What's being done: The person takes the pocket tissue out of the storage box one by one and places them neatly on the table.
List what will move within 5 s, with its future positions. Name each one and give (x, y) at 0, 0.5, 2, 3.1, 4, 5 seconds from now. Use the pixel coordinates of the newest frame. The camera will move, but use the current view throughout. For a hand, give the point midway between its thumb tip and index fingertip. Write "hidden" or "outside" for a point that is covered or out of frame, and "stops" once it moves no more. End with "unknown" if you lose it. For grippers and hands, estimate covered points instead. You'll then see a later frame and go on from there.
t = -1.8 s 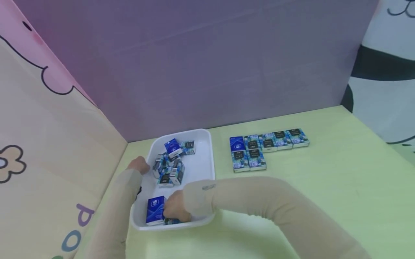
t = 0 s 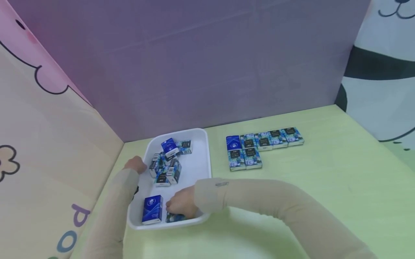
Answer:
light blue floral tissue pack: (175, 217) (179, 209) (229, 161) (268, 155) (267, 160) (266, 157)
right hand: (179, 216) (183, 208) (229, 161) (274, 162) (271, 169) (268, 160)

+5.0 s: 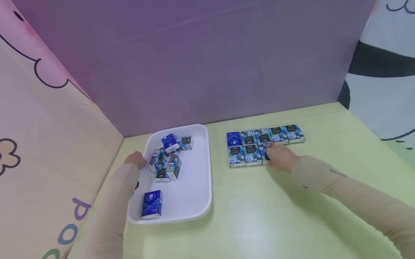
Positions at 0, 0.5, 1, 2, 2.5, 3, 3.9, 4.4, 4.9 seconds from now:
right hand: (268, 158) (269, 156) (252, 154) (164, 194) (165, 205) (159, 205) (155, 209) (159, 212) (166, 213)

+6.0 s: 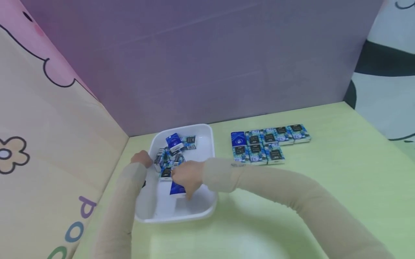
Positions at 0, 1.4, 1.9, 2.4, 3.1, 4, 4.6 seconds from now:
dark blue tissue pack: (178, 188) (233, 153) (259, 146) (280, 147) (299, 163) (293, 155) (291, 152)
right hand: (185, 192) (231, 153) (257, 146) (278, 146) (296, 162) (295, 158) (292, 155)

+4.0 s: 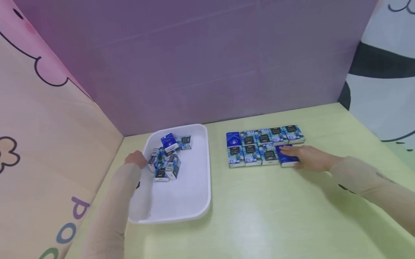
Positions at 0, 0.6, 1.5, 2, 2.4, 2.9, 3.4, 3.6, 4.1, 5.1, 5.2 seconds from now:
light blue floral tissue pack: (172, 168) (172, 168) (172, 168) (172, 168) (172, 168) (169, 170) (171, 171) (172, 171) (177, 169) (183, 170) (184, 170)
right hand: (289, 159) (286, 155) (281, 155) (237, 155) (176, 163) (172, 173) (174, 171) (174, 170) (182, 171) (185, 169) (185, 169)

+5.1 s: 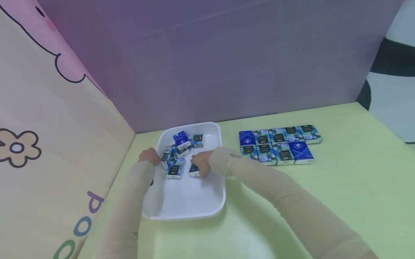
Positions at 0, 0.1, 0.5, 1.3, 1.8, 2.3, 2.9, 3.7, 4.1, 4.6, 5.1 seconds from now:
light blue floral tissue pack: (195, 168) (196, 169) (196, 169) (197, 168) (207, 160) (243, 148) (291, 146) (325, 161) (327, 159) (322, 153) (321, 152)
right hand: (197, 167) (197, 167) (199, 167) (198, 167) (207, 160) (240, 148) (287, 144) (324, 161) (325, 160) (320, 154) (317, 153)

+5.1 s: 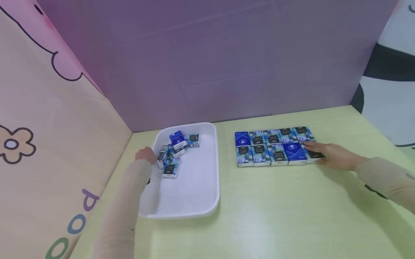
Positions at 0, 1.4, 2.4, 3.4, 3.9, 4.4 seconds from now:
right hand: (311, 154) (221, 153) (170, 172) (173, 174) (172, 174) (176, 174)

